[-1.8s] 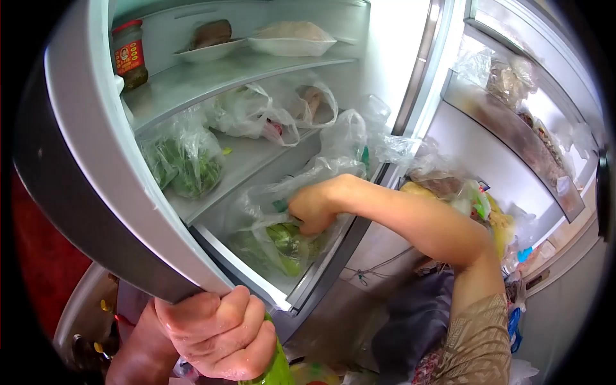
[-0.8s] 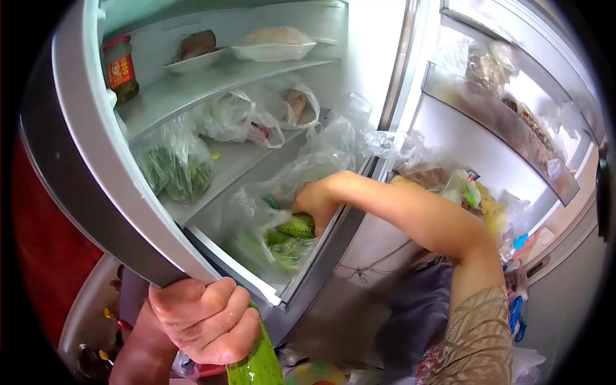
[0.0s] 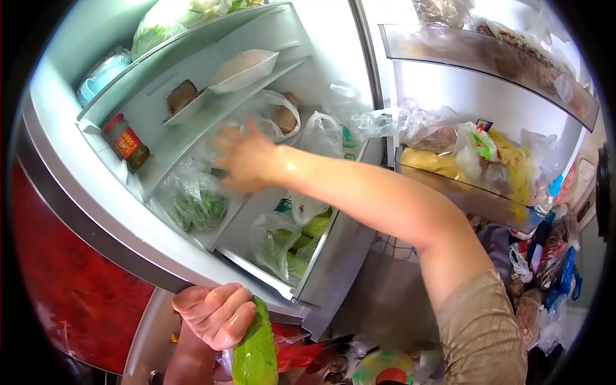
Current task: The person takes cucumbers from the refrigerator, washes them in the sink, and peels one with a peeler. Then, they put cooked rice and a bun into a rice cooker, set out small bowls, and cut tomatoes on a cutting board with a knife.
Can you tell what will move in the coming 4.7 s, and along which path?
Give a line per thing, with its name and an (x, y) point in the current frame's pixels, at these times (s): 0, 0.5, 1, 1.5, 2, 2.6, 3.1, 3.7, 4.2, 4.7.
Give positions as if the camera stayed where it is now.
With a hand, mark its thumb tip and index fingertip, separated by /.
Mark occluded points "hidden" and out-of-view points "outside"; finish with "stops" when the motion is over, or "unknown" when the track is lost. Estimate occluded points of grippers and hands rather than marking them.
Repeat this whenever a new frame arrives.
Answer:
white plastic bag of vegetables: (229, 144) (231, 136) (230, 147) (230, 147) (240, 144) (225, 155) (215, 169) stops
bag of dark leafy greens: hidden hidden hidden hidden hidden hidden hidden hidden (258, 118) (284, 98)
right hand: (224, 176)/(220, 159) (257, 127)/(258, 123) (190, 206)/(188, 189) (174, 207)/(174, 190) (232, 145)/(259, 123) (204, 199)/(204, 175) (255, 110)/(262, 105) (234, 121)/(237, 111) (250, 90)/(249, 77) (287, 88)/(284, 88)

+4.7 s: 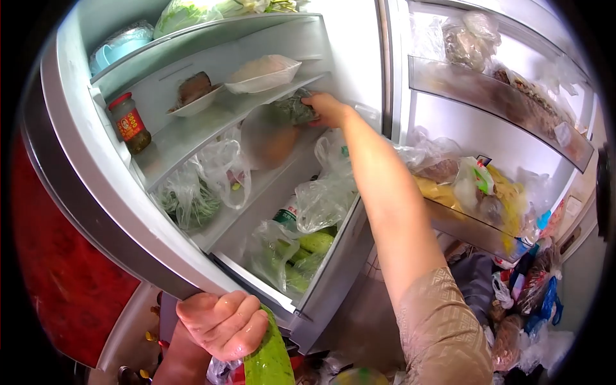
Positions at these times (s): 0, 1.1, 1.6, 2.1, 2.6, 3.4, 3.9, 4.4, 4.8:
long light-green cucumber: (267, 354) (270, 356) (270, 350) (271, 346) (278, 341) (334, 244) outside outside hidden
refrigerator door: (496, 120) (496, 120) (496, 120) (496, 120) (500, 119) (566, 192) (566, 239) (239, 184) (271, 375)
clear crisper drawer: (318, 243) (318, 243) (318, 243) (318, 243) (318, 243) (337, 278) outside hidden hidden
left hand: (255, 313)/(261, 316) (269, 323)/(265, 316) (269, 321)/(268, 320) (283, 333)/(268, 320) (294, 339)/(272, 323) (359, 253)/(334, 244) outside/(389, 383) outside unknown
right hand: (301, 100)/(297, 99) (270, 179)/(285, 144) (311, 234)/(322, 215) (585, 175)/(589, 173) (571, 164)/(560, 158) (587, 253)/(581, 240) (547, 336)/(574, 294) (264, 368)/(306, 375) outside

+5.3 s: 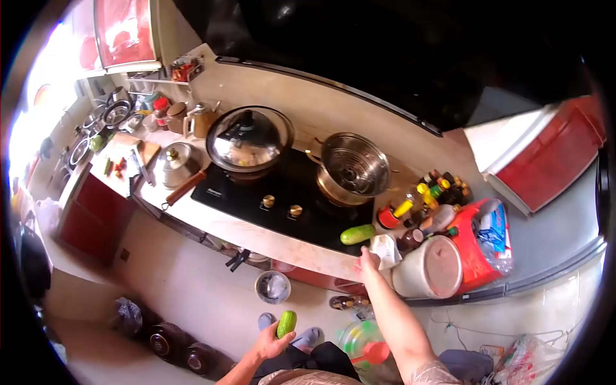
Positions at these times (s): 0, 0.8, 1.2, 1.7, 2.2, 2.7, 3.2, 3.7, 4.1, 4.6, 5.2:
long light-green cucumber: (286, 325) (175, 309) (98, 271) (76, 253) (56, 204) (63, 153) (60, 144) (68, 149) (75, 149) (69, 147) (60, 178)
plump green cucumber: (357, 234) (308, 262) (138, 242) (90, 159) (108, 142) stops
left hand: (295, 335)/(289, 329) (173, 306)/(184, 305) (93, 266)/(105, 267) (74, 250)/(80, 250) (53, 200)/(61, 203) (61, 153)/(67, 147) (62, 143)/(63, 138) (68, 148)/(74, 142) (75, 146)/(80, 144) (68, 146)/(75, 139) (58, 172)/(62, 176)
right hand: (362, 247)/(362, 252) (316, 254)/(306, 260) (138, 244)/(139, 247) (83, 164)/(93, 155) (102, 143)/(111, 137) (105, 142)/(112, 131) (104, 140)/(110, 128) (81, 156)/(84, 154) (99, 161)/(101, 163) (95, 159)/(97, 158) (63, 169)/(65, 169)

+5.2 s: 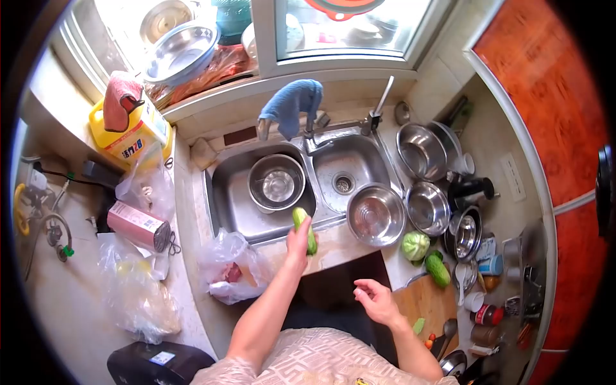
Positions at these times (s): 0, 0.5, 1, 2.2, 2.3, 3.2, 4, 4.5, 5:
long light-green cucumber: (305, 231) (290, 182) (278, 184) (232, 194) (231, 192) (323, 153) (260, 162) (246, 156) (258, 168)
steel washing bowl: (276, 182) (276, 182) (276, 182) (286, 181) (276, 181) (407, 150) (421, 149) stops
left hand: (308, 217)/(309, 224) (287, 186)/(286, 177) (279, 192)/(273, 186) (233, 182)/(235, 194) (231, 182)/(234, 195) (327, 164)/(323, 148) (258, 151)/(268, 160) (254, 147)/(255, 153) (250, 144)/(257, 146)
right hand: (357, 291)/(356, 284) (358, 291)/(355, 287) (370, 223)/(365, 222) (286, 192)/(288, 192) (284, 199)/(286, 199) (427, 179)/(427, 178) (429, 158)/(423, 163) (258, 160)/(260, 159) (264, 160)/(258, 166)

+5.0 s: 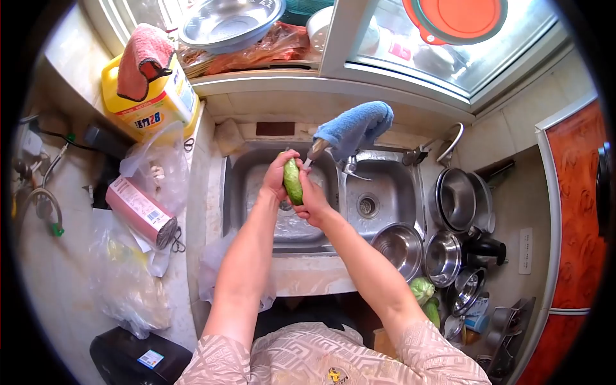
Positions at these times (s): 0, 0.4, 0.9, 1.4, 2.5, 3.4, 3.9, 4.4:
long light-green cucumber: (293, 181) (297, 175) (297, 203) (280, 217) (269, 222) (274, 211) (280, 209) hidden
left hand: (291, 150)/(298, 155) (299, 151)/(306, 164) (297, 194)/(294, 196) (289, 209)/(279, 218) (273, 204)/(273, 217) (278, 190)/(279, 200) (288, 197)/(286, 202) unknown
right hand: (303, 174)/(293, 178) (315, 181)/(315, 175) (342, 177)/(343, 183) (175, 251)/(193, 258) (176, 228)/(182, 228) (323, 234)/(323, 237) (328, 280)/(323, 281) unknown

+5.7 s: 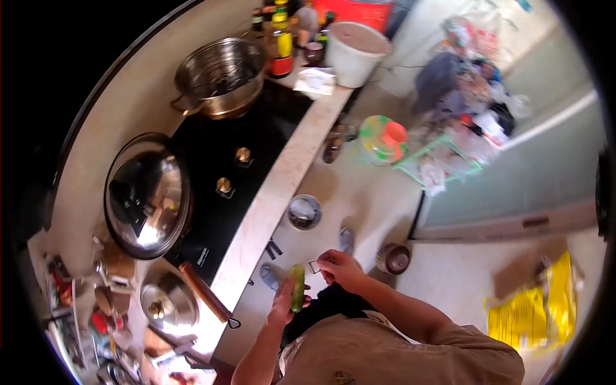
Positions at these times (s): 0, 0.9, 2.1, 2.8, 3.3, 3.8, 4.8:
long light-green cucumber: (296, 288) (312, 219) (301, 216) (302, 218) (303, 224) (295, 228) (292, 233)
small metal peeler: (315, 266) (326, 212) (314, 207) (313, 212) (309, 219) (307, 215) (304, 220)
left hand: (289, 277)/(302, 278) (304, 215)/(313, 216) (296, 211)/(302, 214) (298, 212)/(303, 216) (299, 219)/(303, 224) (290, 224)/(297, 228) (285, 228)/(295, 232)
right hand: (319, 263)/(319, 266) (328, 209)/(329, 212) (316, 204)/(313, 210) (312, 212)/(312, 213) (308, 220)/(308, 218) (306, 212)/(306, 216) (303, 218)/(304, 220)

